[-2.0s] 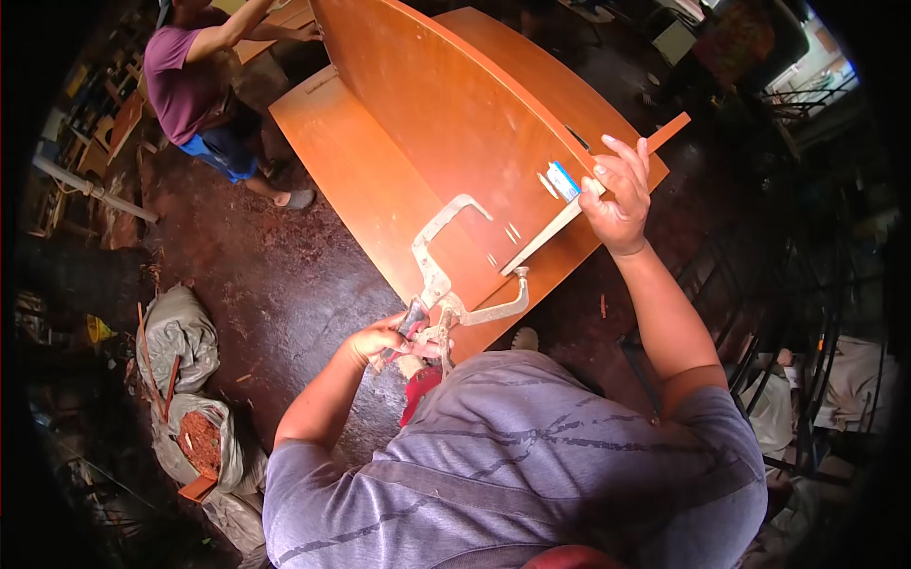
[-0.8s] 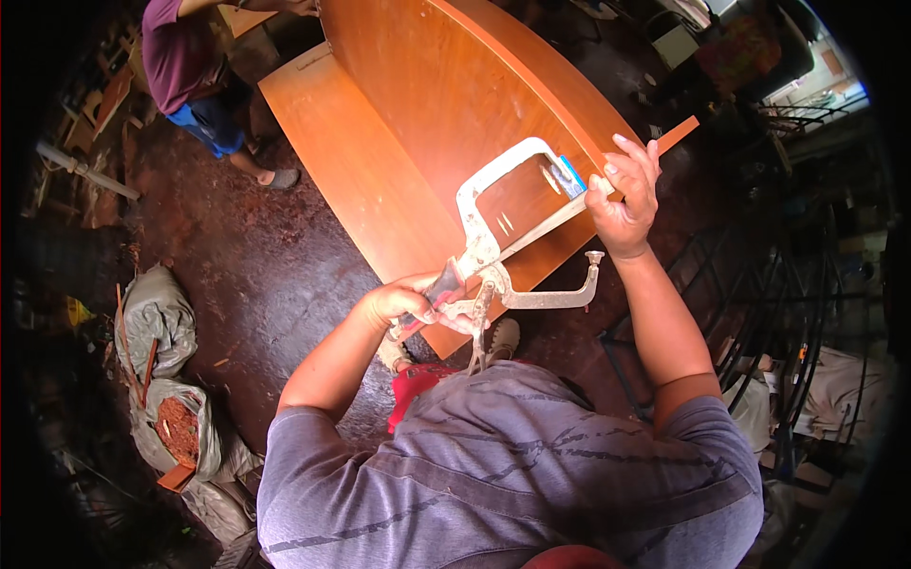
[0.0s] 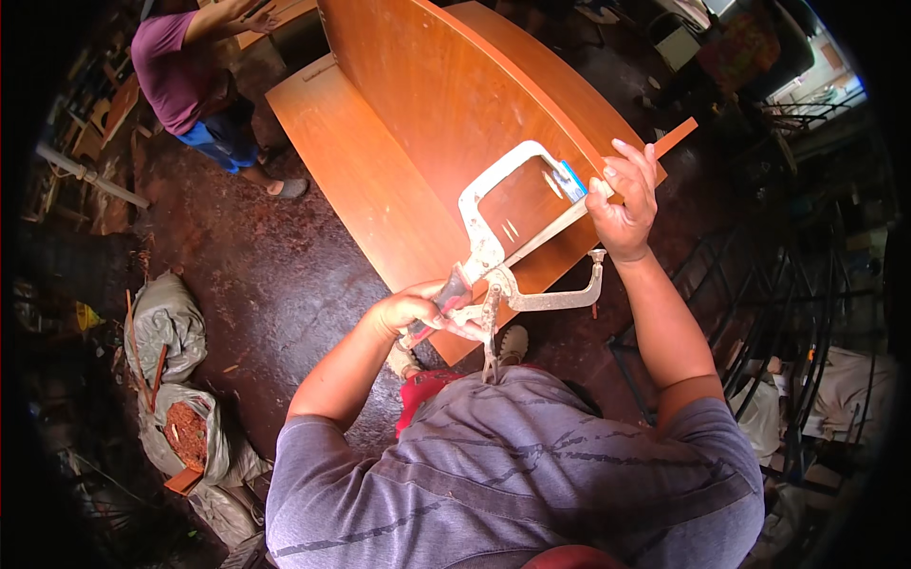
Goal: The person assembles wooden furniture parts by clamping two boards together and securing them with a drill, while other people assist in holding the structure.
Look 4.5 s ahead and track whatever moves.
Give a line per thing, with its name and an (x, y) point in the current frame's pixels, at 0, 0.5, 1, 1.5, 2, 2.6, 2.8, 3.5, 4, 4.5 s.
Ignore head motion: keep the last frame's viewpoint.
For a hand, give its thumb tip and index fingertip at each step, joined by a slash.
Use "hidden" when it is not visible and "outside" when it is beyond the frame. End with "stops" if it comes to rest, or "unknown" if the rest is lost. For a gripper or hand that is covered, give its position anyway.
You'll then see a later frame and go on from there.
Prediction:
metal locking C-clamp pliers: (490, 265) (494, 266) (510, 273) (507, 273) (472, 301) (520, 13) (573, 1) (655, 110) (660, 116) (663, 110)
left hand: (433, 319)/(456, 305) (446, 315)/(483, 305) (491, 318)/(521, 320) (498, 307)/(512, 305) (444, 343)/(462, 324) (532, 68)/(555, 40) (598, 31)/(598, 19) (650, 115)/(654, 126) (660, 139)/(660, 134) (663, 146)/(664, 131)
right hand: (594, 179)/(607, 173) (592, 180)/(608, 174) (592, 180)/(607, 173) (592, 181)/(608, 174) (590, 176)/(603, 171) (579, 184)/(592, 176) (566, 192)/(586, 176) (587, 216)/(611, 198) (601, 237)/(591, 233) (626, 225)/(591, 236)

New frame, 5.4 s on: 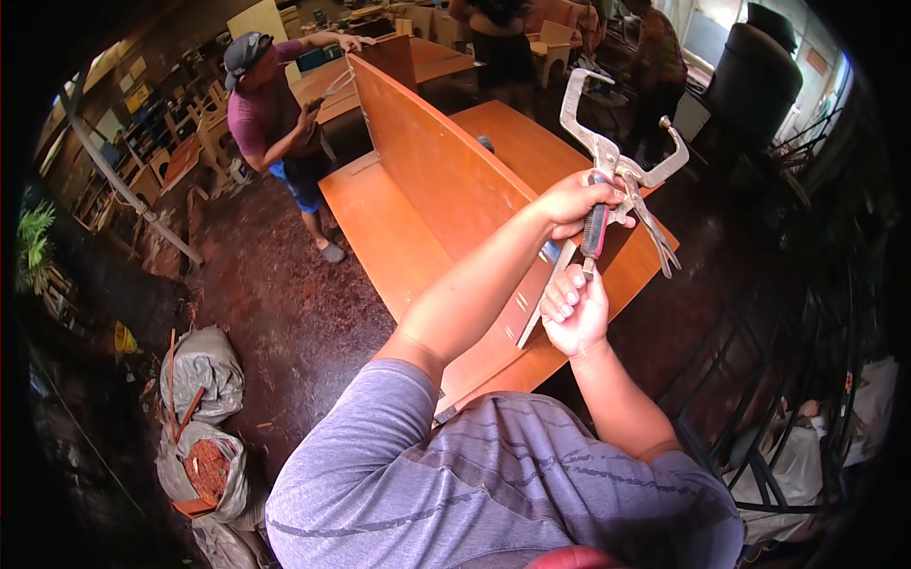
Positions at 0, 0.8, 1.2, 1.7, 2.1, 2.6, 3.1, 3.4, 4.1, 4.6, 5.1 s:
left hand: (621, 192)/(628, 184) (626, 195)/(634, 190) (621, 191)/(630, 185) (622, 191)/(630, 183) (621, 193)/(629, 186) (623, 192)/(630, 187) (621, 194)/(630, 189) (621, 193)/(628, 190) (623, 197)/(632, 192) (613, 189)/(626, 189) (600, 188)/(618, 177)
right hand: (597, 257)/(576, 278) (605, 260)/(580, 278) (593, 260)/(569, 277) (598, 260)/(569, 276) (590, 256)/(565, 276) (595, 254)/(566, 270) (592, 254)/(560, 270) (597, 257)/(565, 273) (591, 257)/(561, 262) (601, 289)/(613, 276) (595, 239)/(608, 199)

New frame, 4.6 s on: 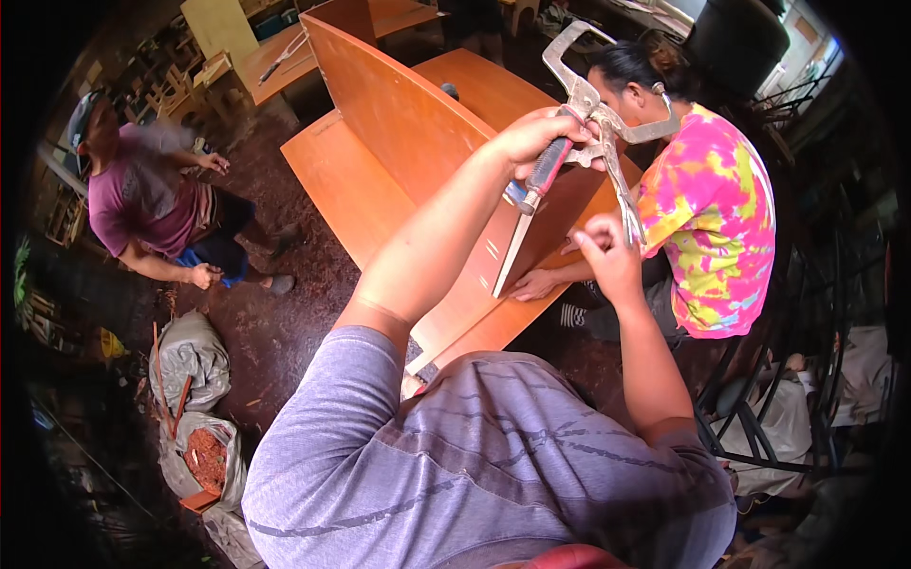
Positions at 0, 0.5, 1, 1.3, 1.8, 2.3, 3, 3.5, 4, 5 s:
metal locking C-clamp pliers: (592, 110) (581, 100) (395, 252) (366, 299) (369, 297) (435, 282) (479, 275) (482, 274) (483, 277) (481, 282)
left hand: (582, 129)/(597, 129) (567, 128)/(587, 116) (379, 288)/(401, 258) (357, 332)/(367, 310) (361, 325)/(371, 306) (404, 308)/(438, 296) (455, 308)/(488, 292) (464, 299)/(499, 295) (467, 303)/(496, 298) (466, 309)/(497, 301)
right hand: (574, 236)/(587, 222) (565, 183)/(577, 140) (554, 196)/(536, 171) (558, 200)/(535, 180) (550, 195)/(532, 175) (548, 194)/(532, 175) (549, 194)/(534, 175) (549, 192)/(533, 172) (546, 198)/(529, 171) (464, 322)/(435, 316)

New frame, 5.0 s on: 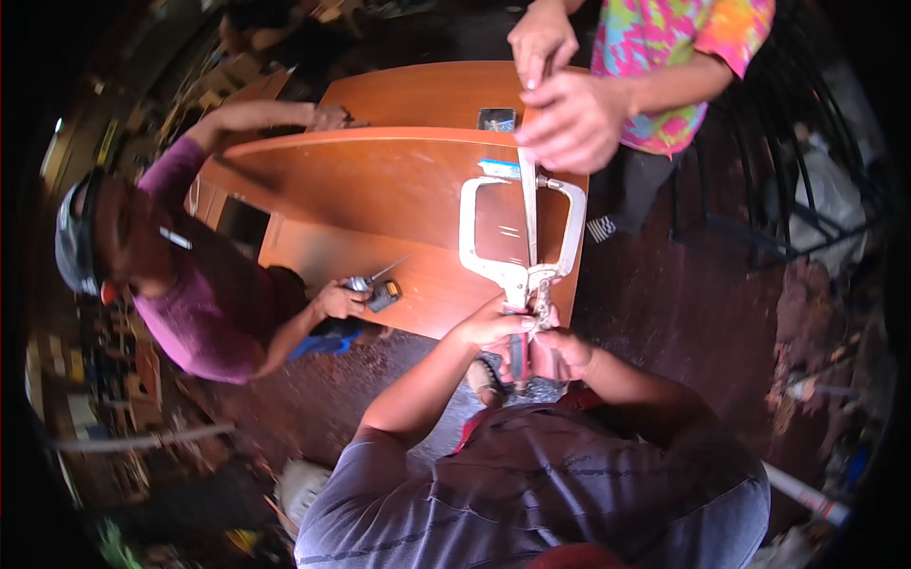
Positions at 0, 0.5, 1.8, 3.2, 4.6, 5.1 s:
metal locking C-clamp pliers: (524, 282) (520, 295) (517, 301) (517, 299) (531, 318) (536, 326)
left hand: (531, 319)/(549, 286) (487, 174)/(489, 137) (508, 164)/(525, 140) (448, 189)/(444, 161) (527, 359)/(549, 353) (529, 373)/(562, 358)
right hand: (537, 331)/(506, 344) (531, 351)/(498, 346) (521, 343)/(496, 357) (525, 340)/(497, 355) (582, 190)/(580, 190) (590, 205)/(587, 201)

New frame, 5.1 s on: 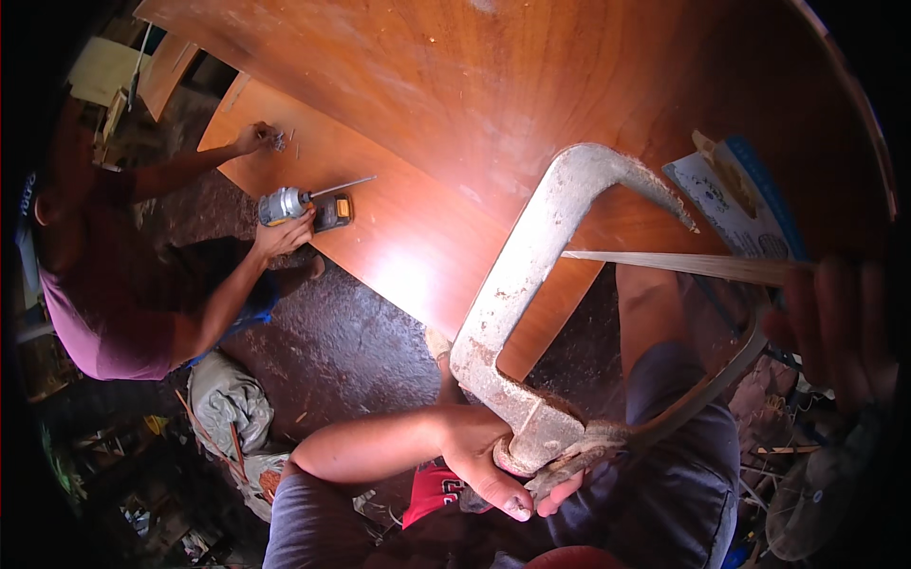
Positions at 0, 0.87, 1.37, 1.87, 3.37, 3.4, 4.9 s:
metal locking C-clamp pliers: (548, 427) (549, 417) (550, 367) (557, 361) (548, 351) (547, 347) (541, 358)
left hand: (511, 514)/(565, 494) (519, 493)/(553, 483) (520, 451)/(565, 437) (527, 425)/(561, 410) (715, 168)/(795, 153) (712, 168)/(791, 158) (728, 167)/(811, 161)
right hand: (765, 332)/(754, 307) (763, 261)/(789, 267) (551, 453)/(487, 411) (531, 434)/(471, 398) (512, 434)/(464, 426) (511, 433)/(463, 424) (513, 440)/(461, 434)

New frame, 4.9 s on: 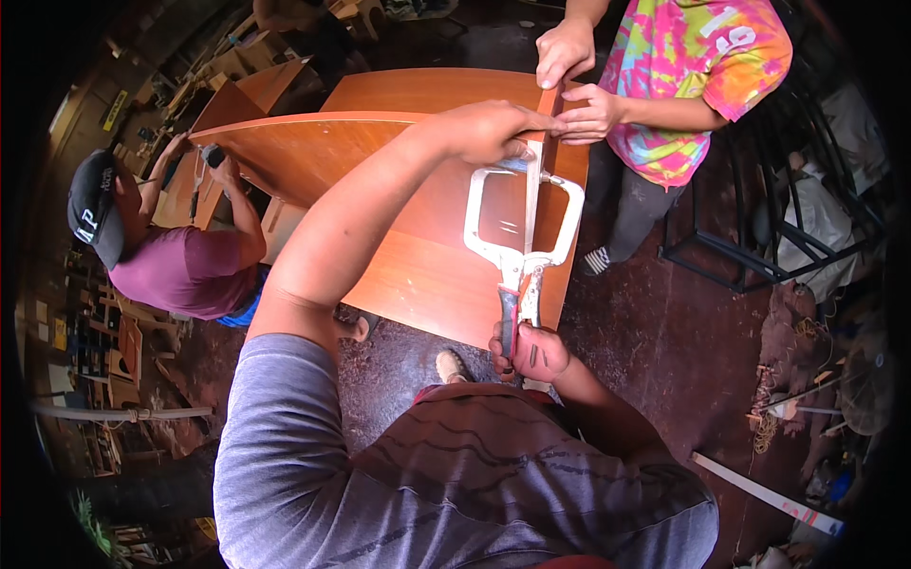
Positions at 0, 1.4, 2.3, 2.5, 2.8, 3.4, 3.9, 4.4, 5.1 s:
left hand: (527, 148)/(560, 124) (496, 191)/(485, 170) (534, 297)/(535, 294) (533, 298)/(538, 291) (535, 300)/(542, 289) (541, 293)/(545, 285) (539, 293)/(545, 284) (542, 293)/(549, 283) (538, 289)/(558, 279)
right hand: (527, 322)/(497, 331) (522, 320)/(497, 330) (568, 328)/(524, 332) (518, 383)/(515, 370) (500, 370)/(507, 369) (530, 361)/(504, 373) (525, 363)/(505, 372) (557, 330)/(594, 316) (532, 345)/(560, 321)

